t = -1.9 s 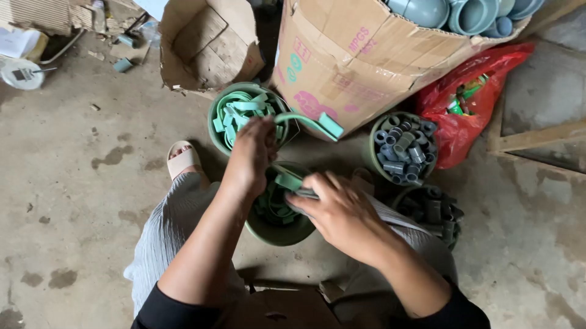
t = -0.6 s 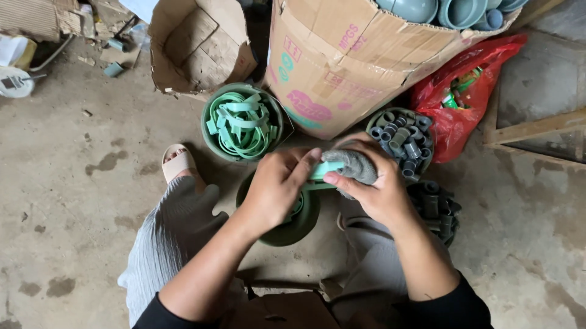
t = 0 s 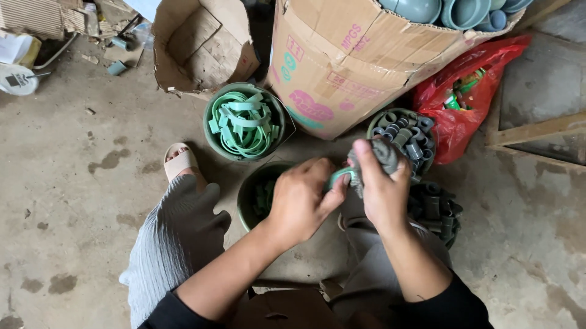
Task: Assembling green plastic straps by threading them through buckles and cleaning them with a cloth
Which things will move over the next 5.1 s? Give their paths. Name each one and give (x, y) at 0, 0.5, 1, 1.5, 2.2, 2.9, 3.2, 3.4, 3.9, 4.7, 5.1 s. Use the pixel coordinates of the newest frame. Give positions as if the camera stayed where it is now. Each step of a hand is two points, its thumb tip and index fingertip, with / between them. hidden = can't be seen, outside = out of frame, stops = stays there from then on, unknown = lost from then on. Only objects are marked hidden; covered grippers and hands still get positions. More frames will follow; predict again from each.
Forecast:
grey cloth: (383, 157) (371, 159) (351, 146) (323, 156) (360, 216) (377, 198) (373, 195) (375, 194) (385, 190) (371, 154) (347, 161)
curved green plastic strap: (337, 177) (321, 220) (297, 194) (293, 182) (263, 200) (235, 120) hidden hidden hidden hidden hidden
curved green plastic strap: hidden hidden hidden hidden hidden hidden hidden hidden hidden (323, 176) (310, 152)
left hand: (344, 182)/(330, 181) (339, 158)/(345, 177) (295, 129)/(299, 150) (299, 133)/(314, 140) (267, 152)/(273, 156) (230, 125)/(221, 130) (272, 144)/(276, 116) (270, 141)/(264, 110) (283, 220)/(284, 221) (314, 166)/(309, 176) (297, 141)/(294, 160)
right hand: (353, 144)/(352, 155) (375, 131)/(358, 141) (340, 154)/(338, 131) (298, 186)/(295, 162) (358, 207)/(335, 204) (373, 183)/(355, 173) (371, 180)/(353, 171) (373, 178)/(355, 170) (385, 176)/(363, 165) (380, 141)/(373, 133) (335, 155)/(343, 129)

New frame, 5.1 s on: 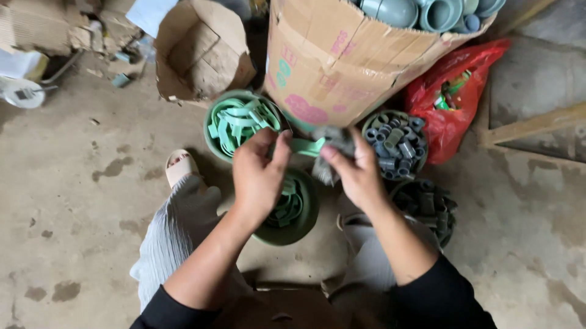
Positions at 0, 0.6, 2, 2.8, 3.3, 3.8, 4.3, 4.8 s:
grey cloth: (333, 154) (349, 147) (335, 134) (318, 167) (329, 174) (326, 188) (330, 154) (338, 151)
curved green plastic strap: (299, 145) (317, 164) (319, 141) (274, 142) (309, 130) (266, 126) (294, 145) (291, 164)
left hand: (286, 136)/(283, 153) (326, 167)/(303, 182) (312, 153)/(325, 150) (264, 119)/(277, 107) (273, 121)/(275, 130) (234, 102)/(242, 130) (290, 131)/(273, 140) (280, 136)/(292, 173)
right hand: (321, 148)/(328, 124) (347, 124)/(345, 136) (339, 139)/(327, 114) (325, 155)/(313, 141) (321, 151)/(321, 151) (311, 172)/(318, 177) (318, 153)/(323, 149) (320, 158)/(325, 136)

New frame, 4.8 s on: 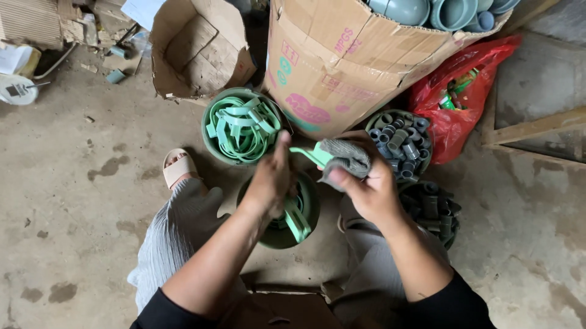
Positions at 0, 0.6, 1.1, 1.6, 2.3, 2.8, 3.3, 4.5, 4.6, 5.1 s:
grey cloth: (346, 160) (357, 144) (338, 136) (312, 149) (293, 224) (350, 177) (348, 171) (398, 147) (393, 144) (390, 149)
curved green plastic strap: (295, 169) (308, 169) (304, 164) (292, 161) (266, 172) (203, 180) (225, 126) hidden hidden hidden
left hand: (284, 140)/(296, 179) (304, 156)/(316, 163) (300, 153)/(311, 162) (285, 143)/(301, 145) (270, 130)/(282, 130) (202, 162)/(194, 164) (229, 132)/(220, 126) (268, 239)/(272, 228) (276, 219)/(278, 223) (269, 220)/(272, 216)
right hand: (327, 167)/(332, 143) (354, 137)/(355, 136) (337, 135)/(325, 120) (308, 160)/(300, 135) (285, 207)/(265, 200) (345, 159)/(330, 144) (349, 154)/(334, 144) (404, 136)/(390, 130) (403, 131)/(389, 136) (399, 136)/(386, 133)

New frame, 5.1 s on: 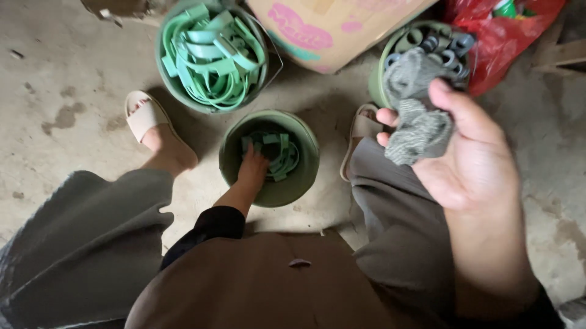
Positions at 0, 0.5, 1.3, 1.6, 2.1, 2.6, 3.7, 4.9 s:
grey cloth: (417, 108) (397, 104) (351, 144) (335, 182) (345, 186) (386, 150) (291, 149) (314, 169)
curved green plastic strap: hidden (281, 132) (320, 171) (286, 200) (297, 199) (275, 191) (268, 161) (281, 143)
left hand: (262, 169)/(266, 162) (276, 129)/(279, 141) (325, 186)/(329, 198) (294, 209)/(286, 233) (306, 210)/(297, 232) (337, 224)/(313, 215) (251, 121)/(286, 133) (269, 120)/(291, 111)
right hand: (435, 88)/(413, 79) (423, 85)/(392, 69) (361, 86)/(329, 123) (311, 211)/(311, 176) (306, 220)/(321, 176) (393, 96)/(352, 138) (280, 169)/(263, 119) (286, 174)/(298, 153)

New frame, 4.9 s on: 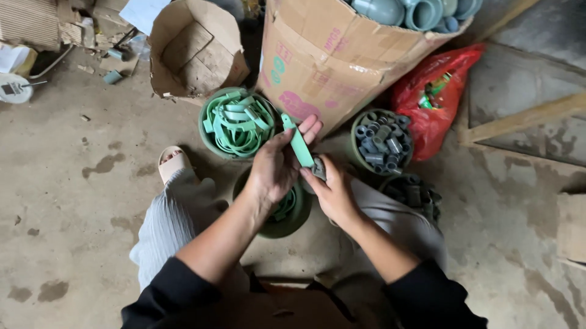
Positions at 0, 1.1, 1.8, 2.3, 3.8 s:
grey cloth: (318, 168) (319, 276) (326, 224) (304, 239) (341, 221)
curved green plastic strap: (299, 146) (293, 226) (297, 232) (284, 232) (305, 223)
left hand: (294, 132)/(306, 128) (270, 201)/(274, 218) (292, 210)/(281, 217) (269, 204)/(261, 215) (303, 212)/(312, 213)
right hand: (300, 170)/(307, 160) (301, 243)/(307, 252) (330, 198)/(325, 211) (291, 240)/(299, 229) (324, 221)/(338, 199)

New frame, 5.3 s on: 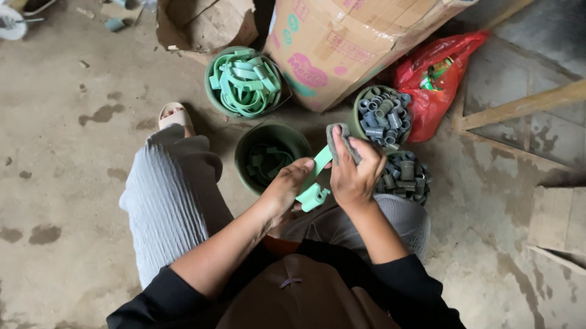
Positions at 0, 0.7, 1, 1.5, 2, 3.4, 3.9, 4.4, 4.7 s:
grey cloth: (341, 143) (291, 190) (296, 209) (308, 219) (311, 188) (333, 152) (328, 173) stops
curved green plastic strap: (313, 170) (283, 172) (281, 182) (269, 163) (231, 147) hidden hidden hidden hidden
left hand: (314, 162)/(325, 165) (272, 140)/(300, 153) (293, 144)/(303, 148) (264, 132)/(269, 142) (223, 110)/(217, 118) (336, 127)/(335, 139) (319, 170)/(315, 164) (323, 186)/(320, 168) (317, 180)/(316, 166)
right hand: (337, 147)/(334, 133) (288, 198)/(278, 182) (305, 215)/(283, 204) (317, 215)/(293, 208) (311, 171)/(310, 171) (347, 147)/(338, 141) (342, 168)/(352, 149) (323, 170)/(328, 149) (325, 164)/(324, 157)

